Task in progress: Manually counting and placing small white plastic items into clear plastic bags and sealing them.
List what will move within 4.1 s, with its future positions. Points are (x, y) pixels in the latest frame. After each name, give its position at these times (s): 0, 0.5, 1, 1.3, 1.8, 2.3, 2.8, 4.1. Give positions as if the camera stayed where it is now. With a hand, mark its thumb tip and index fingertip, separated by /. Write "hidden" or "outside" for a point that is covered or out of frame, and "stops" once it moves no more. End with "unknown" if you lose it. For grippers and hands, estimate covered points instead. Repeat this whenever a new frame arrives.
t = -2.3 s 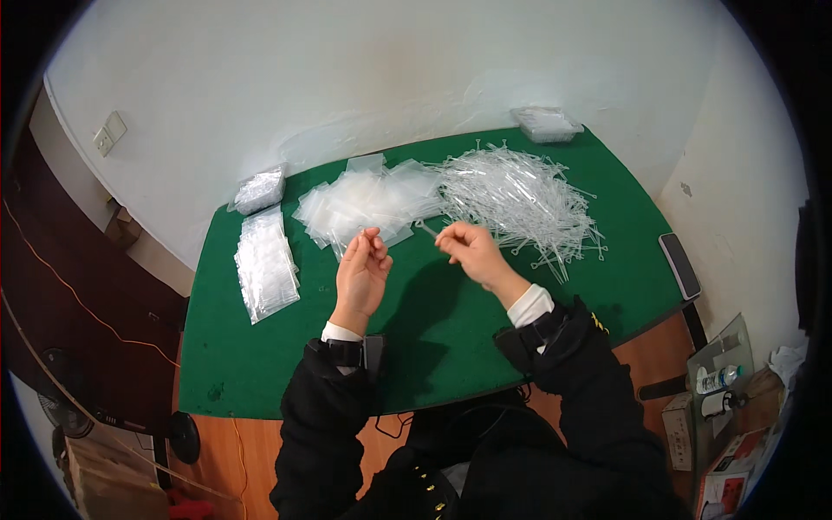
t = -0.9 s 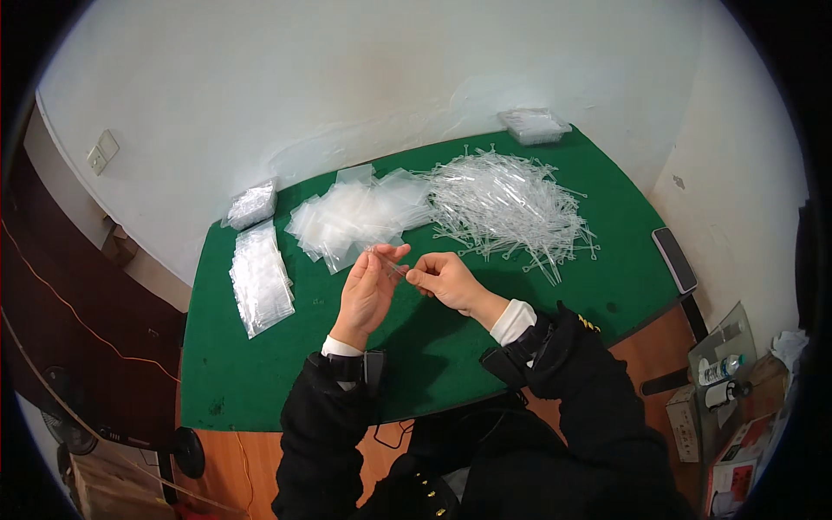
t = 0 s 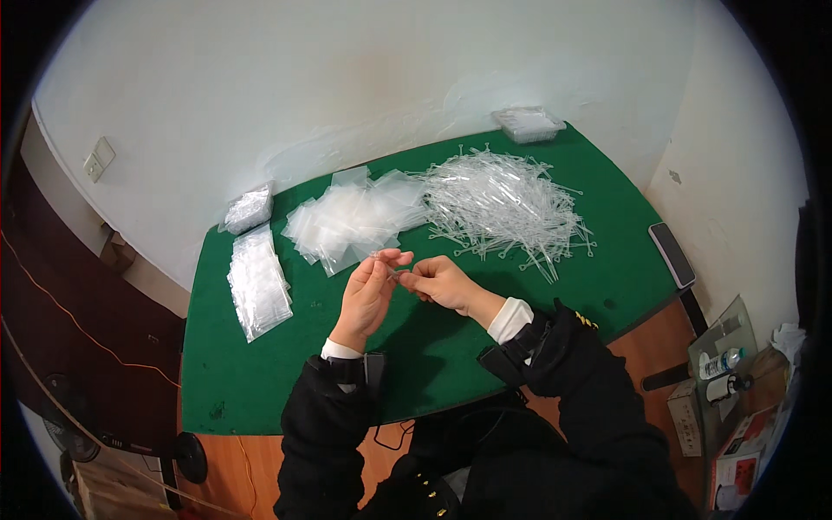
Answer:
bunch of clear plastic sticks: (382, 270) (382, 269) (353, 267) (351, 269) (351, 269) (351, 269) (356, 266) (359, 267)
clear plastic stick with loop: hidden hidden hidden hidden (446, 242) (446, 242) (440, 245) (427, 248)
left hand: (377, 261)/(396, 251) (372, 258)/(388, 257) (344, 251)/(356, 245) (338, 252)/(354, 248) (342, 253)/(355, 247) (340, 252)/(354, 247) (348, 251)/(361, 245) (350, 253)/(364, 248)
right hand: (399, 277)/(411, 291) (400, 284)/(405, 293) (457, 235)/(458, 229) (463, 244)/(463, 237) (466, 244)/(466, 245) (464, 241)/(465, 244) (455, 246)/(457, 246) (440, 254)/(450, 254)

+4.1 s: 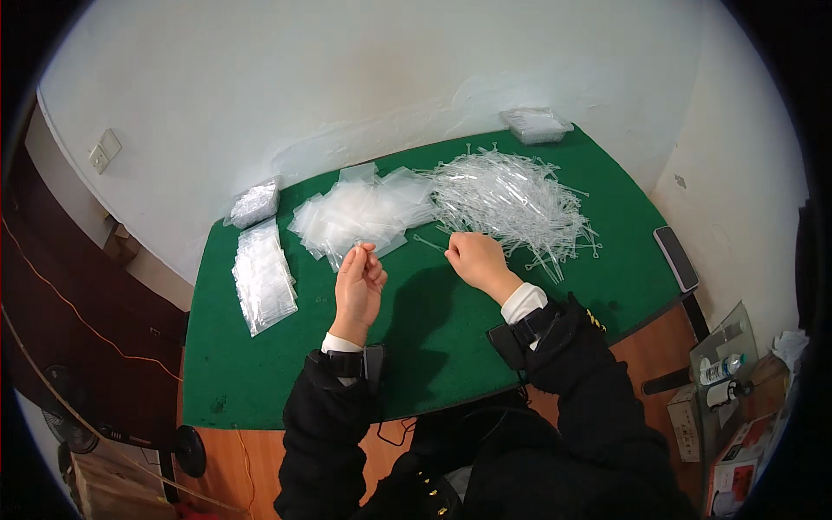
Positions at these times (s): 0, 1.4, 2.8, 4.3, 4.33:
bunch of clear plastic sticks: (367, 263) (373, 265) (395, 265) (405, 280) (407, 273)
clear plastic stick with loop: (434, 246) (414, 257) (404, 267) hidden hidden
left hand: (358, 248)/(372, 244) (358, 248)/(370, 242) (384, 256)/(399, 245) (396, 260)/(408, 256) (401, 263)/(414, 260)
right hand: (448, 252)/(458, 253) (421, 266)/(422, 270) (411, 272)/(411, 282) (423, 269)/(415, 271) (424, 265)/(417, 268)

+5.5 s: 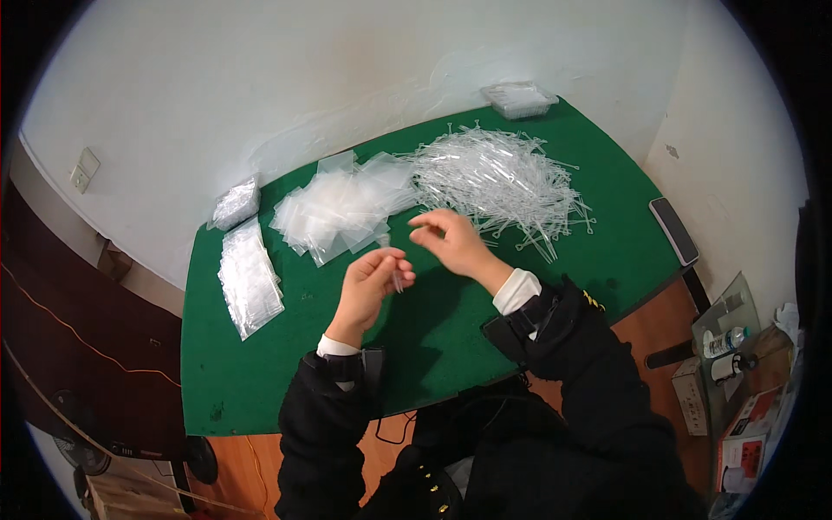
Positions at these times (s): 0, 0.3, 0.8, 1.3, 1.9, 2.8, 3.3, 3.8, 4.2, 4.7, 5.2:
bunch of clear plastic sticks: (391, 264) (374, 260) (357, 260) (355, 263) (353, 260) (372, 259) (383, 261) (383, 262) (378, 260) (380, 265) (372, 267)
clear plastic stick with loop: hidden hidden hidden (451, 225) (422, 245) (388, 256) (390, 263) (389, 265) hidden hidden hidden
left hand: (391, 259)/(405, 256) (366, 245)/(377, 238) (356, 246)/(364, 243) (346, 244)/(364, 240) (340, 240)/(360, 236) (356, 245)/(374, 240) (370, 249)/(386, 244) (372, 249)/(388, 247) (367, 248)/(382, 247) (370, 246)/(382, 244) (357, 244)/(370, 240)
right hand: (416, 242)/(418, 236) (454, 232)/(457, 228) (460, 223)/(459, 224) (456, 222)/(456, 224) (431, 244)/(434, 243) (395, 270)/(401, 279) (394, 272)/(393, 278) (393, 276)/(396, 281) (394, 276)/(397, 276) (395, 291)/(400, 290) (455, 231)/(457, 227)

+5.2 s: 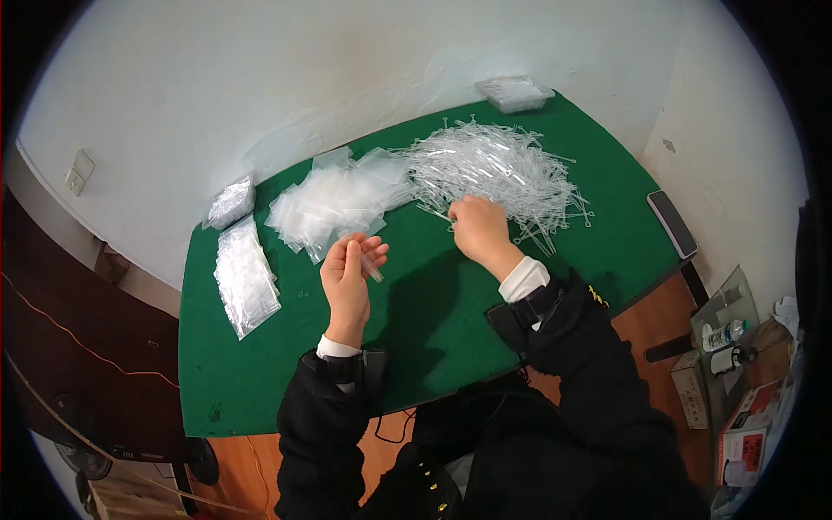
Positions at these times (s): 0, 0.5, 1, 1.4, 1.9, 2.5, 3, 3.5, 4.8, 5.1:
bunch of clear plastic sticks: (368, 264) (357, 261) (359, 259) (356, 258) (364, 258) (375, 257) (380, 261) (383, 259) (393, 256) (393, 257)
clear plastic stick with loop: (464, 235) (455, 233) (425, 224) (425, 226) (385, 255) (388, 252) hidden hidden hidden hidden
left hand: (353, 241)/(365, 236) (342, 240)/(355, 235) (345, 239)/(357, 238) (342, 240)/(354, 238) (352, 240)/(364, 233) (362, 245)/(379, 238) (371, 248)/(388, 246) (375, 246)/(390, 248) (392, 254)/(409, 249) (391, 254)/(408, 249)
right hand: (451, 226)/(453, 223) (464, 228)/(465, 229) (429, 227)/(428, 222) (432, 233)/(432, 233) (401, 260)/(406, 266) (393, 263)/(397, 270) (393, 267)/(391, 273) (398, 251)/(399, 252) (403, 248)/(406, 245) (405, 247)/(406, 243)

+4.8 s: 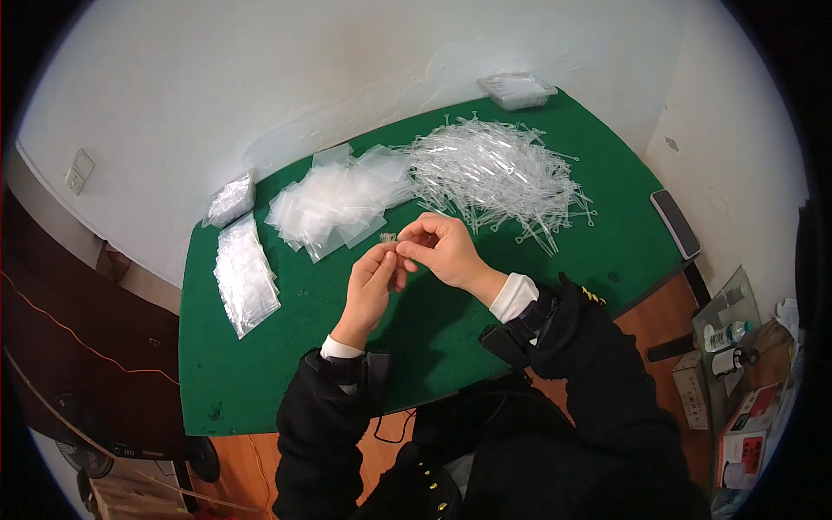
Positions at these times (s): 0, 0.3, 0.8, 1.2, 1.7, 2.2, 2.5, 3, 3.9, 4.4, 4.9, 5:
bunch of clear plastic sticks: (391, 255) (392, 256) (396, 256) (398, 260) (393, 256) (377, 256) (360, 260) (349, 258) (363, 255) (374, 256) stops
clear plastic stick with loop: hidden hidden hidden hidden hidden (424, 224) (405, 257) (396, 276) (381, 257) stops
left hand: (391, 252)/(408, 248) (390, 252)/(406, 247) (396, 256)/(412, 252) (404, 263)/(415, 263) (397, 256)/(407, 254) (371, 244)/(380, 239) (350, 240)/(359, 240) (333, 239)/(350, 237) (351, 239)/(365, 240) (361, 244)/(379, 243) stops
right hand: (401, 247)/(405, 244) (403, 246)/(405, 241) (403, 249)/(400, 239) (404, 249)/(400, 238) (451, 222)/(454, 218) (440, 220)/(442, 220) (417, 248)/(419, 246) (406, 278)/(403, 276) (392, 271)/(395, 279) stops

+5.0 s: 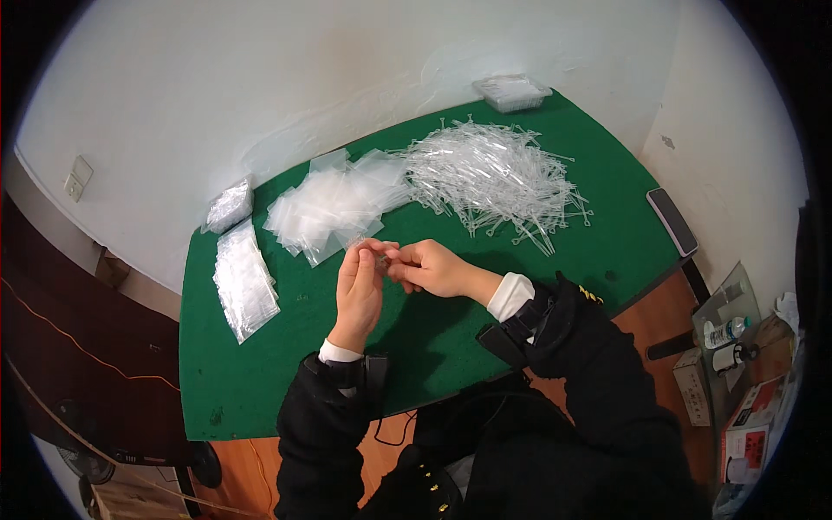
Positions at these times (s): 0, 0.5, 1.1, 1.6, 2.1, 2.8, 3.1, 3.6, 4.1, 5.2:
bunch of clear plastic sticks: (376, 261) (380, 262) (380, 263) (380, 261) (394, 256) (398, 257) (396, 255) (396, 255) (398, 257) (414, 263)
left hand: (362, 250)/(381, 248) (367, 251)/(386, 250) (368, 251)/(385, 254) (370, 248)/(385, 252) (391, 257)/(406, 262) (398, 260)/(416, 262) (396, 259)/(414, 258) (396, 259)/(414, 257) (395, 259)/(411, 260) (413, 271)/(419, 276)
right hand: (389, 270)/(396, 283) (392, 271)/(397, 283) (391, 273)/(399, 284) (400, 253)/(407, 256) (398, 256)/(402, 254) (400, 254)/(402, 256) (400, 252)/(404, 252) (400, 252)/(404, 252) (401, 249)/(401, 246) (459, 217)/(463, 212)

